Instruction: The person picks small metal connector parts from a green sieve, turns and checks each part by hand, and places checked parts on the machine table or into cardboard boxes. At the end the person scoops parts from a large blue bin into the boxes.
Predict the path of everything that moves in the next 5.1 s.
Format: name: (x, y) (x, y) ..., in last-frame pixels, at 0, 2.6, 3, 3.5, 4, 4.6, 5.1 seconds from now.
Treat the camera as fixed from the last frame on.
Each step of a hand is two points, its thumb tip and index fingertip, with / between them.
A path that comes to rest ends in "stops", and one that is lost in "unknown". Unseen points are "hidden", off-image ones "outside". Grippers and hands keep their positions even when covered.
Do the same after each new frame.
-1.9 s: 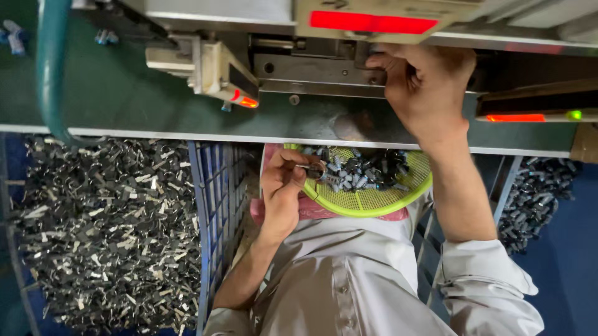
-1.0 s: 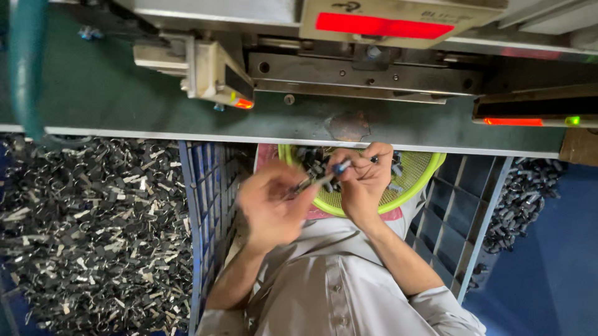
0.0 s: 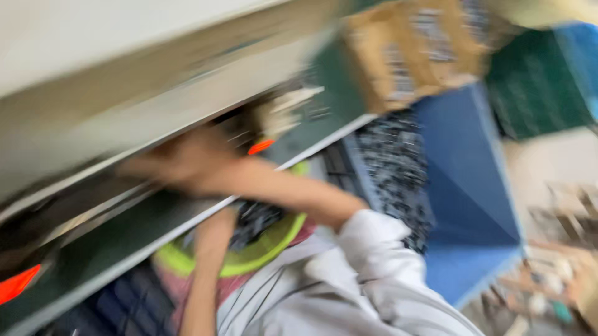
small grey and blue connector: hidden hidden hidden hidden hidden (234, 232) (132, 144)

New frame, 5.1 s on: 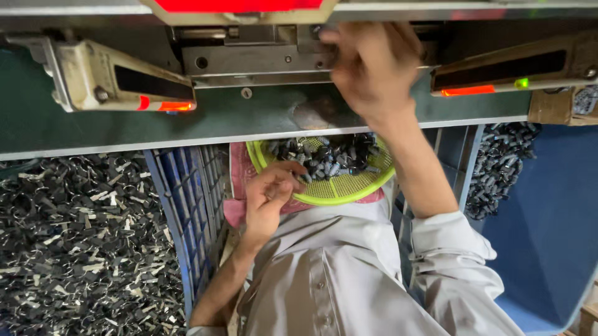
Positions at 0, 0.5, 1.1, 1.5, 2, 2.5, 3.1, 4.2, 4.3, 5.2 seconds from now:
small grey and blue connector: hidden hidden hidden hidden hidden (302, 161) (305, 170) hidden hidden (320, 30)
left hand: (290, 184)/(294, 184) (271, 185)/(276, 186) (288, 188)/(296, 178) (148, 263)/(139, 250) (296, 138)/(294, 132) (298, 163)/(303, 150) (303, 175)/(283, 156) (294, 163)/(301, 149) (298, 148)/(303, 137) (301, 184)/(300, 174)
right hand: (355, 40)/(346, 45) (314, 157)/(313, 137) (310, 177)/(314, 166) (323, 159)/(323, 154) (352, 25)/(339, 31) unknown

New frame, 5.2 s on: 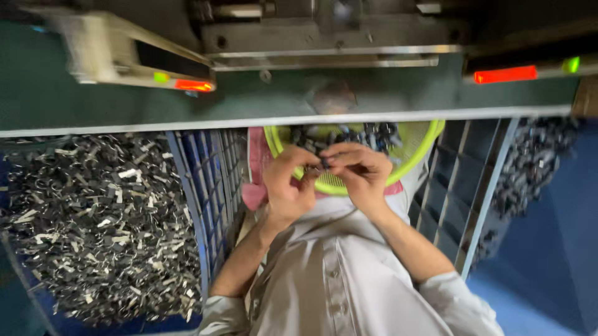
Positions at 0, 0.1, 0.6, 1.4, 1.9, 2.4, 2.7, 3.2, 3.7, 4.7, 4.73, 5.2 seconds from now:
small grey and blue connector: (324, 163) (332, 157) (377, 99) (339, 10) hidden hidden hidden hidden hidden hidden hidden hidden
small grey and blue connector: hidden hidden hidden hidden (343, 163) (361, 128) (342, 7) (341, 5) hidden hidden hidden hidden
small grey and blue connector: hidden hidden hidden hidden hidden hidden hidden (319, 167) (335, 155) hidden hidden hidden
left hand: (315, 173)/(315, 162) (312, 167)/(317, 163) (256, 188)/(256, 184) (316, 159)/(324, 144) (327, 170)/(332, 165) (299, 176)/(302, 169) (300, 178)/(303, 179) (305, 175)/(291, 158) (321, 161)/(310, 147) (316, 136)/(316, 127) (317, 136)/(317, 129) (341, 139)/(343, 135)
right hand: (333, 164)/(337, 160) (334, 161)/(340, 153) (379, 96)/(391, 114) (351, 154)/(342, 143) (346, 166)/(355, 156) (354, 126)/(378, 116) (364, 4)/(361, 6) (366, 10)/outside (342, 153)/(347, 148) (355, 3)/(354, 1) (353, 6)/(352, 2) (379, 130)/(377, 126)

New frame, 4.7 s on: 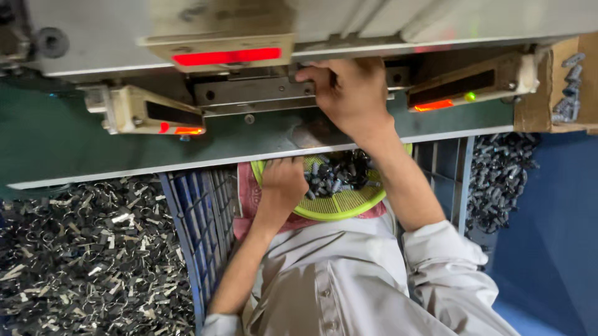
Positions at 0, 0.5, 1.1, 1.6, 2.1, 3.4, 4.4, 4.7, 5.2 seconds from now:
small grey and blue connector: hidden hidden (325, 175) (331, 160) (320, 54) (324, 61) hidden hidden hidden
small grey and blue connector: hidden hidden hidden hidden hidden hidden hidden (331, 188) (335, 169)
left hand: (301, 169)/(301, 162) (324, 169)/(326, 166) (312, 193)/(311, 174) (287, 205)/(293, 201) (287, 203)/(297, 201) (242, 230)/(246, 209) (309, 194)/(314, 179) (323, 192)/(319, 185) (295, 210)/(290, 200)
right hand: (315, 61)/(313, 59) (352, 157)/(349, 155) (331, 171)/(332, 170) (328, 166)/(340, 159) (324, 48)/(314, 45) (334, 171)/(350, 159) (324, 185)/(323, 174) (344, 184)/(349, 179) (336, 174)/(343, 159)

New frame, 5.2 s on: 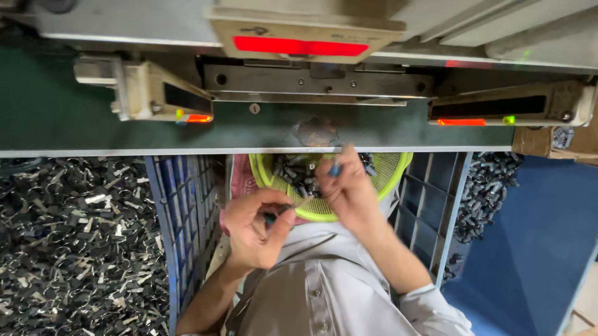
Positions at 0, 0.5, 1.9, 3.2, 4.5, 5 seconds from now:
small grey and blue connector: hidden hidden (370, 124) (338, 53) hidden hidden
small grey and blue connector: hidden hidden hidden (327, 187) (339, 56) (339, 56)
small grey and blue connector: hidden hidden hidden hidden (295, 171) (317, 184)
left hand: (293, 211)/(289, 200) (274, 213)/(291, 210) (303, 215)/(303, 200) (305, 195)/(305, 179) (282, 180)/(273, 171) (302, 193)/(292, 184)
right hand: (335, 175)/(343, 161) (351, 52)/(342, 51) (365, 119)/(389, 116) (329, 192)/(334, 180) (331, 203)/(344, 167) (322, 180)/(335, 173)

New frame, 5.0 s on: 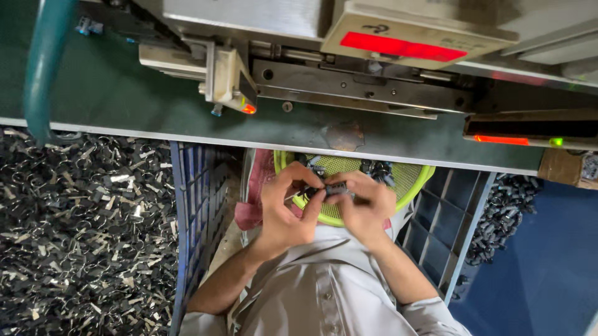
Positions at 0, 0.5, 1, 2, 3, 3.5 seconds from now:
small grey and blue connector: (336, 189) (375, 72) hidden hidden hidden hidden
small grey and blue connector: hidden hidden hidden (340, 183) (371, 69) (371, 69)
left hand: (321, 195)/(313, 185) (324, 207)/(327, 192) (347, 191)/(350, 179) (318, 201)/(325, 194) (318, 199)/(314, 193) (304, 194)/(316, 189)
right hand: (341, 185)/(355, 179) (396, 98)/(396, 80) (384, 118)/(379, 102) (338, 183)/(351, 174) (336, 181)/(337, 163) (326, 184)/(340, 174)

